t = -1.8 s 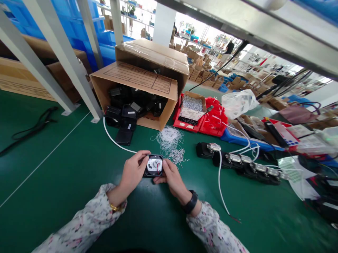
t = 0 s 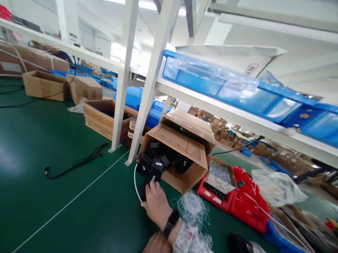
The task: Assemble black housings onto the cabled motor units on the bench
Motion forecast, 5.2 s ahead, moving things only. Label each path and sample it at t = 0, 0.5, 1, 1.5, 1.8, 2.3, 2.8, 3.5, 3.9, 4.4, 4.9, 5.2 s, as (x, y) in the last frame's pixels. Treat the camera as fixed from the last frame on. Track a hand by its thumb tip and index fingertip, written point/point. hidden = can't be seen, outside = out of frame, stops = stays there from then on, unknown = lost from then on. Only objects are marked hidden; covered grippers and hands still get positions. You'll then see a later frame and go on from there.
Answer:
motor unit with metal valve and white cable: hidden hidden hidden (168, 245) (166, 251) (162, 249) (159, 252) outside outside stops
black plastic housing: (147, 188) (142, 195) (188, 204) outside (182, 252) outside outside outside outside stops
bunch of white gasket rings: (192, 208) (192, 208) (192, 208) (192, 208) (192, 208) (192, 208) (192, 208) (192, 208) (192, 208) (193, 203) (184, 204) (176, 202)
right hand: (143, 205)/(146, 190) (144, 207)/(144, 187) (185, 214)/(188, 188) outside/(186, 234) outside/(194, 236) outside outside outside outside outside outside outside

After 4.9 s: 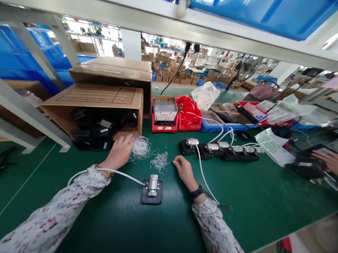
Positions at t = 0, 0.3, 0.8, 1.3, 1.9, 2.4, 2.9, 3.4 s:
bunch of white gasket rings: (139, 147) (132, 149) stops
left hand: (128, 148)/(136, 144) (145, 160)/(145, 159) (148, 165)/(148, 168) (144, 179)/(145, 181) (142, 181)/(146, 183) (148, 162)/(148, 162) (143, 165)/(144, 167) (134, 206)/(138, 208)
right hand: (174, 161)/(174, 163) (173, 167)/(170, 168) (163, 180)/(160, 183) (164, 174)/(163, 175) (169, 198)/(164, 199) (165, 206)/(159, 205) (163, 205)/(161, 206) (164, 211)/(156, 207)

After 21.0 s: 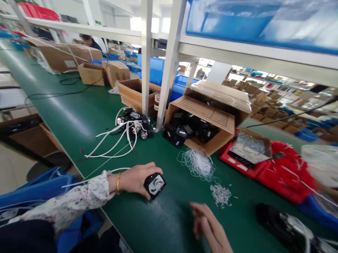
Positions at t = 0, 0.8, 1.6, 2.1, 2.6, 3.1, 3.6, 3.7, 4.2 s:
motor unit with white cable: (155, 185) (179, 177) (179, 176) (178, 174) (178, 174) (180, 175) (199, 191) (199, 191) (193, 187)
thin white gasket ring: hidden hidden hidden hidden hidden (223, 231) (222, 229) (230, 221) (202, 207)
left hand: (150, 199)/(163, 175) (180, 189)/(179, 167) (179, 188)/(178, 165) (179, 187)/(178, 165) (180, 185)/(178, 165) (184, 185)/(180, 166) (201, 207)/(201, 179) stops
right hand: (196, 211)/(186, 197) (196, 169)/(194, 171) (186, 153)/(186, 151) (194, 136)/(194, 138) (206, 154)/(208, 157) (250, 223)/(251, 228) (233, 223)/(232, 227) (239, 218)/(239, 223) (203, 193)/(205, 196)

